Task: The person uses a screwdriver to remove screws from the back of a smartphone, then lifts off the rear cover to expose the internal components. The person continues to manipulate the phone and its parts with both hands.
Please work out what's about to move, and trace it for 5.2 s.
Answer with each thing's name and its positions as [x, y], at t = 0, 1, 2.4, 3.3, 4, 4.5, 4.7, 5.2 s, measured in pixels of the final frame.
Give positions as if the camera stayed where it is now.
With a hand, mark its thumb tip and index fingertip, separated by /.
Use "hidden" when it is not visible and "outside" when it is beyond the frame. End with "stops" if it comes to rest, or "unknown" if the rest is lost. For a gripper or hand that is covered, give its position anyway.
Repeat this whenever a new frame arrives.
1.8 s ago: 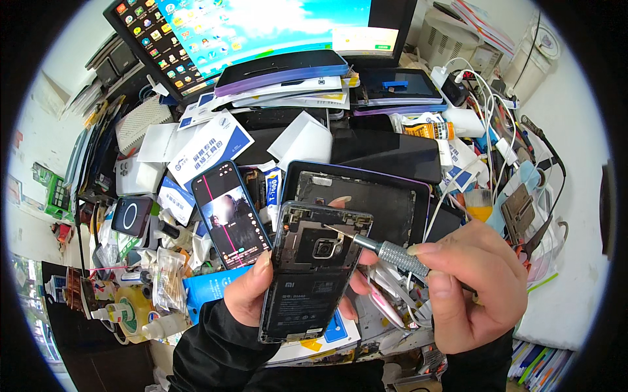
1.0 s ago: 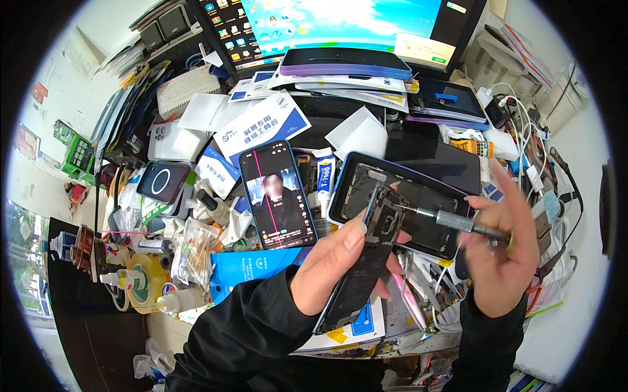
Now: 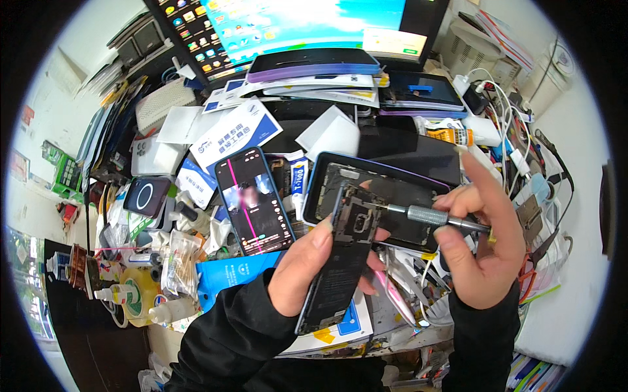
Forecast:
black Xiaomi smartphone with exposed battery: [339, 261] [337, 247] hidden [326, 254] [329, 255] [328, 253] [327, 251] [332, 252]
black and silver motherboard cover with camera opening: [357, 216] [344, 199] hidden [336, 211] [338, 211] [337, 208] [334, 206] [340, 207]
left hand: [325, 224]/[369, 208] [296, 193]/[347, 171] unknown
right hand: [450, 224]/[453, 167] [443, 211]/[435, 181] [442, 229]/[459, 157] [445, 224]/[454, 162] [439, 227]/[446, 173] [452, 220]/[446, 189] [447, 222]/[442, 195] [451, 223]/[446, 193]

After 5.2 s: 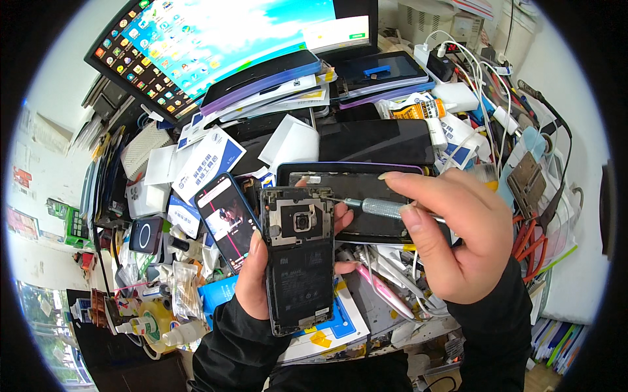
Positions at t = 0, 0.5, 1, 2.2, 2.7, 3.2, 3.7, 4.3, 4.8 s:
black Xiaomi smartphone with exposed battery: [299, 262] [309, 268] [304, 270] [302, 269] [298, 264] [308, 272] [314, 277] [310, 282] [311, 282]
silver precision screwdriver: [387, 209] [391, 209] [401, 204] [391, 206] [390, 209] [389, 216] [385, 227] [382, 232] [387, 224]
black and silver motherboard cover with camera opening: [299, 217] [312, 225] [313, 220] [308, 223] [299, 218] [316, 228] [325, 236] stops
left hand: [254, 229]/[304, 183] [273, 239]/[312, 186] [279, 239]/[330, 201] [266, 240]/[313, 192] [252, 230]/[300, 186] [267, 233]/[320, 191] [284, 256]/[328, 200] [289, 262]/[325, 205] [292, 263]/[323, 203]
right hand: [415, 212]/[398, 180] [419, 213]/[403, 172] [422, 209]/[418, 143] [417, 208]/[399, 155] [414, 209]/[394, 168] [423, 219]/[405, 174] [415, 230]/[400, 182] [403, 242]/[389, 181] [402, 249]/[400, 162]

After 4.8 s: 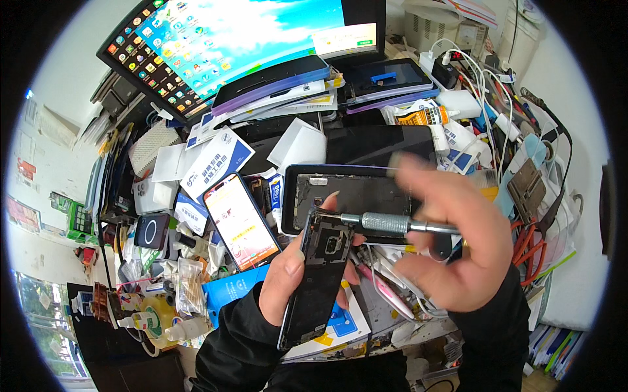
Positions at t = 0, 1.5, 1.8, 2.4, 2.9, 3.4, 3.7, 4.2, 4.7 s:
black Xiaomi smartphone with exposed battery: [316, 279] [300, 265] [309, 262] [319, 276] stops
silver precision screwdriver: [391, 223] [389, 215] [390, 225] [379, 244] [384, 244] [383, 249] [385, 248] [378, 243] [380, 242]
black and silver motherboard cover with camera opening: [329, 237] [298, 218] [306, 217] [328, 235] [321, 235] stops
left hand: [300, 259]/[329, 204] [261, 227]/[292, 181] [266, 224]/[297, 181] [290, 252]/[327, 196] [298, 261]/[320, 200] [297, 256]/[325, 215] [291, 259]/[338, 232] [291, 260]/[312, 200] [304, 259]/[318, 202]
right hand: [404, 248]/[404, 165] [411, 221]/[395, 185] [412, 223]/[394, 192] [409, 256]/[395, 212] [410, 251]/[398, 206] [400, 260]/[388, 192] [394, 266]/[390, 186] [390, 267]/[389, 185] [394, 258]/[392, 183]

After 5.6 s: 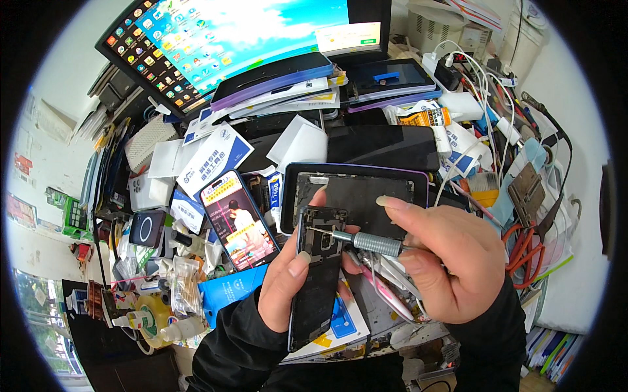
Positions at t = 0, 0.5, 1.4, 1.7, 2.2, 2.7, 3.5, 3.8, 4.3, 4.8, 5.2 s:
black Xiaomi smartphone with exposed battery: [316, 277] [304, 271] [317, 255] [311, 242] [274, 383] outside outside outside outside outside outside
silver precision screwdriver: [382, 245] [394, 222] [397, 205] [476, 240] [480, 250] stops
black and silver motherboard cover with camera opening: [323, 234] [301, 224] [316, 208] [307, 194] [264, 352] [232, 371] [252, 371] [257, 373] [264, 373] stops
left hand: [303, 256]/[320, 199] [270, 239]/[296, 184] [283, 220]/[312, 169] [268, 196]/[306, 157] [228, 353]/[283, 339] outside/[242, 368] [267, 391]/[268, 365] outside/[273, 365] [278, 391]/[278, 366] [277, 389]/[281, 369] outside/[275, 373]
right hand: [404, 262]/[394, 203] [418, 224]/[401, 185] [407, 210]/[397, 192] [448, 306]/[446, 287] [365, 325]/[356, 311] [250, 235]/[242, 196] [282, 388]/[233, 374] [283, 385]/[236, 370] [298, 386]/[241, 362] [281, 390]/[247, 370] outside/[256, 372]

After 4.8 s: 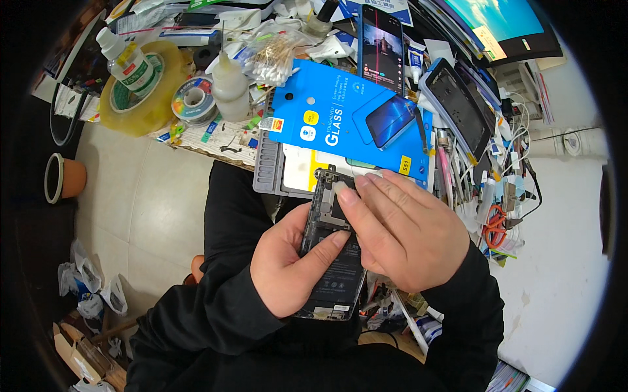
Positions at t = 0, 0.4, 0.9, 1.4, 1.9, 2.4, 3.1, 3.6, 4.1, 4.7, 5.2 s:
black Xiaomi smartphone with exposed battery: [334, 250] [340, 247] [351, 255] [346, 248] [348, 220] [352, 220] [351, 230] [349, 239] [353, 231] [335, 246] [343, 243]
black and silver motherboard cover with camera opening: [332, 203] [349, 203] [359, 215] [357, 212] [349, 206] [354, 215] [352, 226] [351, 232] [353, 221] [332, 233] [343, 233]
left hand: [343, 238]/[347, 211] [343, 239]/[348, 212] [356, 264]/[347, 192] [305, 207]/[352, 192] [341, 242]/[316, 169] [342, 266]/[322, 180] [335, 267]/[318, 183] [333, 260]/[321, 185] [324, 254]/[318, 182] [277, 192]/[342, 187] [307, 239]/[307, 179]
right hand: [363, 236]/[344, 186] [374, 242]/[383, 186] [378, 250]/[404, 208] [375, 252]/[411, 199] [332, 248]/[400, 161] [343, 251]/[395, 158] [346, 260]/[380, 176] [351, 262]/[371, 191] [342, 251]/[376, 180] [322, 269]/[370, 199] [331, 261]/[377, 201]

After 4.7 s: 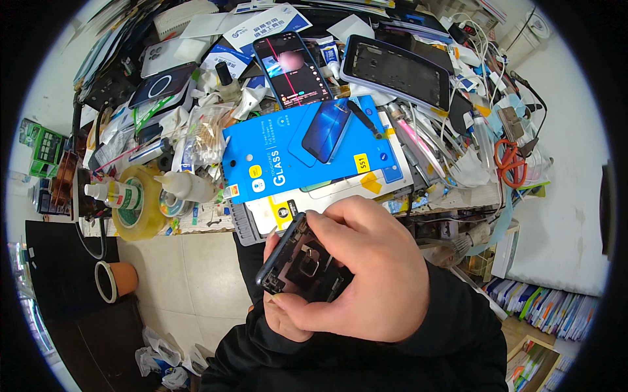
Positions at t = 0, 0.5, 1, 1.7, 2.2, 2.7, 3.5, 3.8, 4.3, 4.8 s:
black Xiaomi smartphone with exposed battery: [309, 269] [315, 265] [314, 284] [330, 291] [336, 300] [336, 301] [336, 303] [337, 303] [337, 304] [340, 308]
black and silver motherboard cover with camera opening: [302, 260] [312, 257] [302, 243] [331, 222] [339, 216] [341, 216] [343, 220] [347, 218] [350, 219] [349, 223]
left hand: [254, 242]/[304, 216] [275, 274]/[278, 220] [246, 251]/[294, 210] [255, 262]/[351, 242] [268, 265]/[355, 251] unknown
right hand: [296, 293]/[314, 221] [305, 285]/[326, 218] [341, 259]/[325, 221] [360, 222]/[350, 206] [367, 207]/[359, 200] [370, 197]/[358, 196] [377, 198]/[361, 202] [380, 198]/[367, 198] stops

